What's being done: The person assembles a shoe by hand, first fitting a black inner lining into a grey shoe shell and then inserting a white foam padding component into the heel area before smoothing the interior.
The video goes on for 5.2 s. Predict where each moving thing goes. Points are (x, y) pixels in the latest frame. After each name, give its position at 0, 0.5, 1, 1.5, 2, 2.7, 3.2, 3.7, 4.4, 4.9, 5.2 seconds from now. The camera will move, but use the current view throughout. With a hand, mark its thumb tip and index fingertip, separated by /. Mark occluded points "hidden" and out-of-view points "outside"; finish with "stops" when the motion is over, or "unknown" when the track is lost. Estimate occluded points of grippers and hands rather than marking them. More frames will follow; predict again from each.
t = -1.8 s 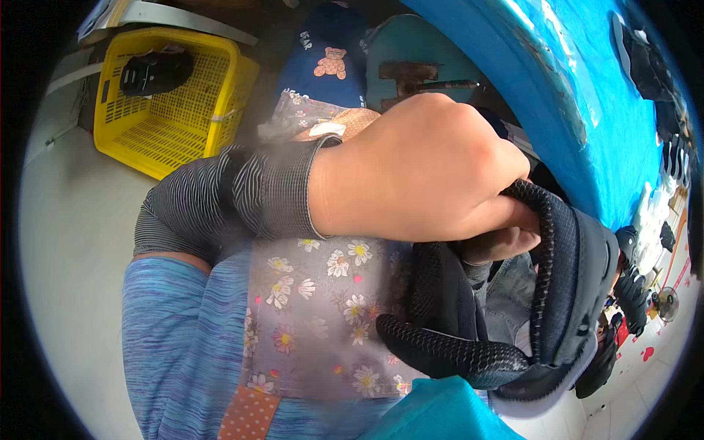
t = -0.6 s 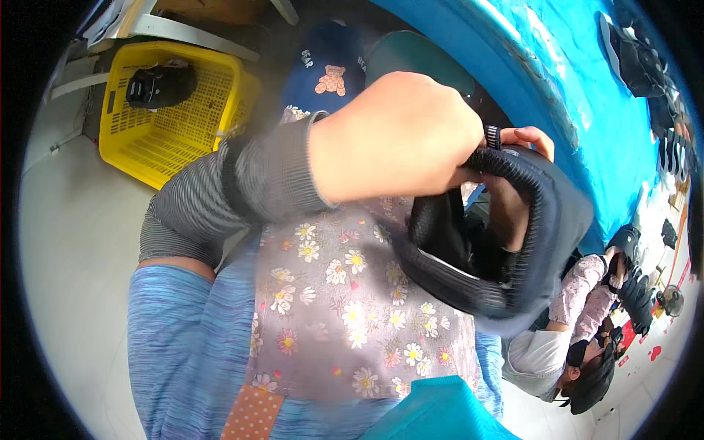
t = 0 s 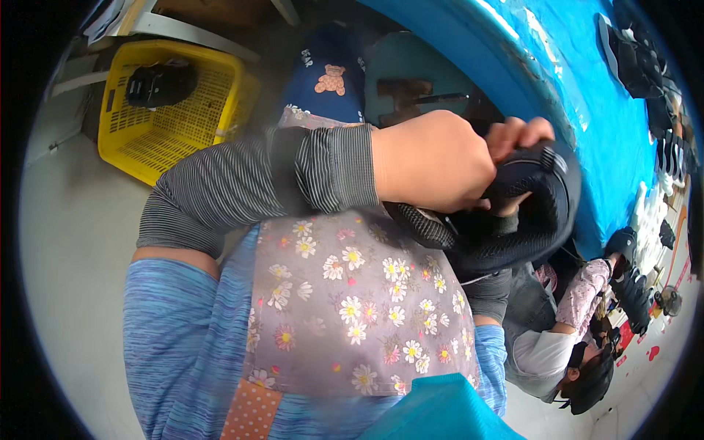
dark shoe upper with padded black mesh collar: (506, 214) (503, 232) (488, 218) (500, 218) (489, 210) (487, 213) (508, 236) (507, 233) (505, 255) (521, 209) (330, 73)
left hand: (471, 197)/(459, 170) (478, 203)/(467, 183) (456, 217)/(438, 189) (455, 246)/(420, 212) (444, 212)/(413, 192) (414, 188)/(408, 178) (465, 197)/(469, 170) (479, 197)/(477, 180) (461, 220)/(469, 216) (449, 137)/(464, 116) (425, 67)/(419, 60)
right hand: (528, 164)/(528, 146) (522, 179)/(519, 167) (494, 145)/(483, 145) (503, 153)/(480, 138) (466, 150)/(465, 133) (498, 134)/(483, 132) (520, 157)/(504, 153) (493, 174)/(475, 170) (486, 186)/(473, 178) (496, 162)/(490, 155) (449, 115)/(464, 114)

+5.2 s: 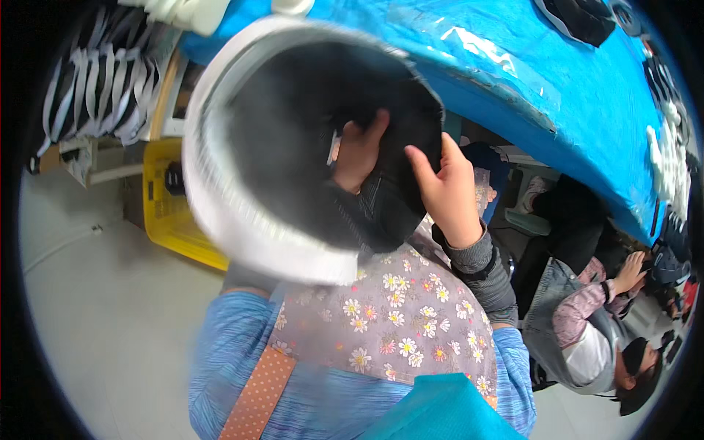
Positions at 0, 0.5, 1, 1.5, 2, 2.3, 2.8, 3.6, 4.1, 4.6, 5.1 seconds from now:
dark shoe upper with padded black mesh collar: (313, 148) (249, 161) (255, 214) (278, 234) (297, 250) (294, 259) (292, 257) (215, 142) (487, 134) (462, 136) (449, 186)
left hand: (386, 117)/(384, 111) (330, 86)/(348, 77) (390, 146)/(387, 127) (328, 105)/(355, 127) (360, 125)/(364, 112) (347, 122)/(336, 107) (345, 123)/(343, 113) (338, 120)/(357, 119) (427, 170)/(388, 59) (443, 201)/(431, 152) (450, 259)/(448, 216)
right hand: (406, 151)/(423, 144) (385, 185)/(404, 164) (418, 151)/(417, 149) (367, 203)/(397, 169) (373, 181)/(388, 140) (370, 171)/(406, 140) (394, 160)/(408, 140) (407, 176)/(379, 165) (453, 149)/(429, 146) (418, 242)/(421, 222) (445, 254)/(489, 247)

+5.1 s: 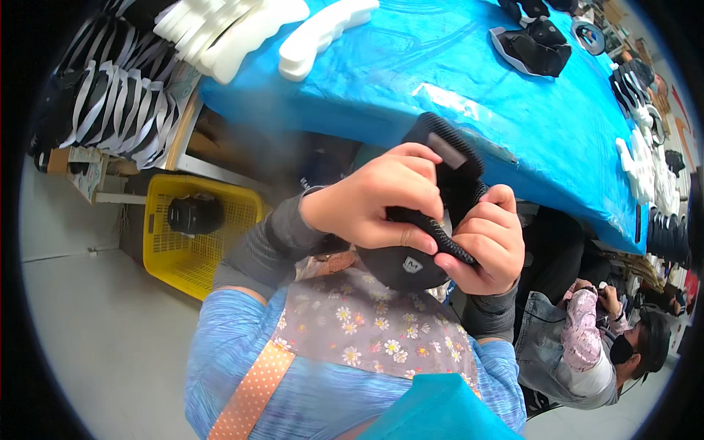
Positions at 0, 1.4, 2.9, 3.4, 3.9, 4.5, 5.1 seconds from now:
dark shoe upper with padded black mesh collar: (424, 209) (425, 162) (347, 28) stops
black shoe upper with grey lining: (532, 49) (532, 49) (532, 49) (532, 49) (535, 48) (453, 101) (474, 115)
left hand: (427, 260)/(423, 227) (389, 110)/(373, 99) (339, 39)/(311, 39) (391, 103)/(393, 86) (397, 105)/(400, 79) (382, 75)/(371, 44) (434, 127)/(408, 56)
right hand: (424, 260)/(458, 250) (437, 181)/(442, 190) (458, 178)/(460, 181) (503, 85)/(509, 75) (500, 56)/(504, 58) (508, 157)/(509, 144) (538, 131)/(541, 110)

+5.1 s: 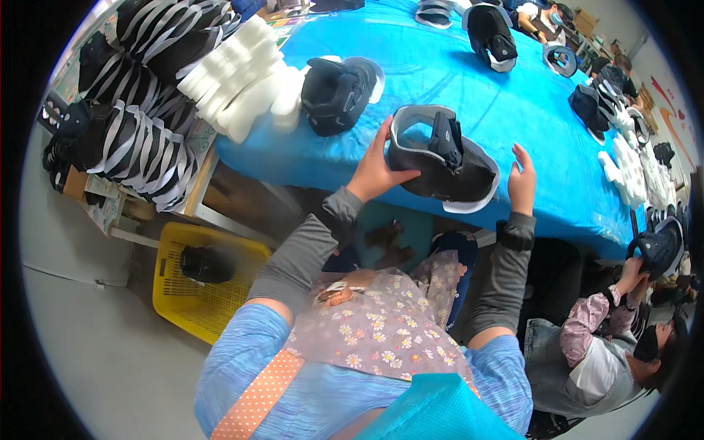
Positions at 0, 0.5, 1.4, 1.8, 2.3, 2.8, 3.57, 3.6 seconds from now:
black shoe upper with grey lining: (442, 158) (426, 156) (426, 156) (423, 155) (426, 155) (434, 156) (433, 144) (433, 144)
curved white foam padding piece: (290, 88) (290, 88) (286, 96) (292, 94) (282, 90) (280, 65) (379, 183) (378, 182)
left hand: (416, 175)/(388, 115) (414, 179)/(383, 134) (294, 115)/(270, 112) (290, 124)/(288, 104) (280, 104)/(267, 91) (251, 93)/(259, 98) (306, 188)/(314, 165) (306, 186)/(313, 164)
right hand: (514, 163)/(513, 143) (458, 142)/(457, 136) (468, 154)/(485, 135) (463, 163)/(465, 154) (463, 177)/(464, 171) (468, 184)/(467, 178) (453, 217)/(469, 200) (451, 222)/(463, 210)

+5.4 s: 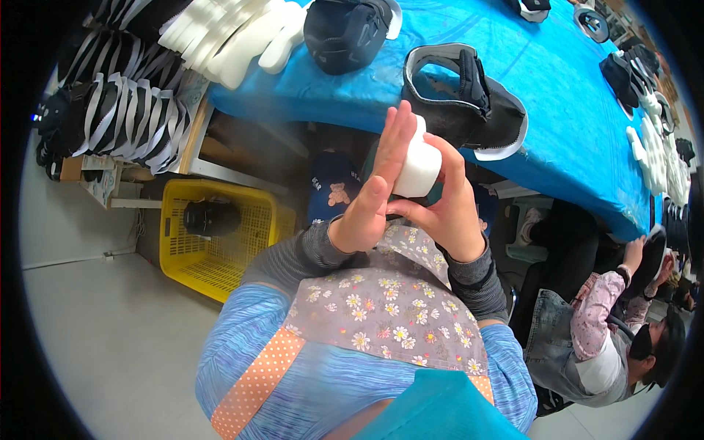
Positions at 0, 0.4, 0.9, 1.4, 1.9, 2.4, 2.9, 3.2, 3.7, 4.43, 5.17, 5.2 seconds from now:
black shoe upper with grey lining: (464, 101) (464, 101) (455, 117) (460, 103) (458, 104) (457, 102) (454, 99) (453, 100) (461, 100) (479, 109) (492, 116) (492, 116)
curved white foam padding piece: (416, 161) (460, 142) (400, 77) (460, 109) (454, 114) (449, 112) (443, 109) (441, 106) (433, 106) (426, 108) (431, 101) (430, 102)
left hand: (374, 173)/(413, 117) (396, 143)/(390, 90) (423, 96)/(417, 74) (422, 110)/(407, 70) (424, 115)/(407, 73) (424, 117)/(410, 74) (428, 135)/(412, 79) (429, 107)/(411, 82) (410, 93)/(410, 75) (411, 90)/(427, 76) (443, 92)/(452, 73) (444, 91)/(452, 70)
right hand: (388, 207)/(429, 137) (464, 173)/(506, 140) (431, 94)/(431, 61) (489, 126)/(483, 98) (484, 134)/(477, 108) (480, 132)/(472, 106) (477, 126)/(465, 97) (474, 123)/(463, 93) (457, 129)/(454, 103) (446, 128)/(453, 103) (437, 126)/(446, 96) (438, 125)/(446, 96)

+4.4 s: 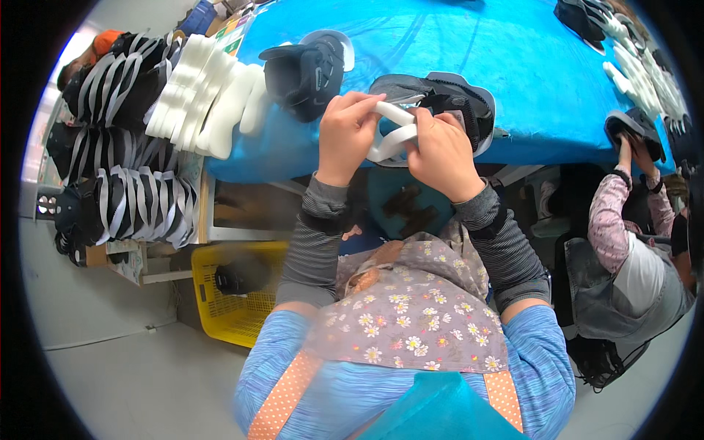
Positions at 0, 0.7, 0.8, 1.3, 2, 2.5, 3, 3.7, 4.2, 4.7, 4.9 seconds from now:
curved white foam padding piece: (393, 129) (393, 121) (393, 122) (395, 119) (391, 115) (389, 112) (390, 99) (387, 94) (390, 92) stops
left hand: (374, 117)/(383, 98) (401, 109)/(401, 88) (401, 107)/(401, 85) (402, 97)/(403, 77) (410, 97)/(405, 80) (402, 84)/(389, 38) (372, 147)/(385, 112) (375, 139)/(377, 117) (407, 135)/(396, 109) (406, 134)/(403, 109) (422, 133)/(424, 94)
right hand: (417, 140)/(415, 115) (408, 141)/(409, 110) (408, 141)/(408, 110) (407, 139)/(405, 119) (402, 137)/(403, 117) (404, 131)/(398, 107) (412, 106)/(404, 81) (410, 108)/(402, 93) (411, 112)/(399, 96) stops

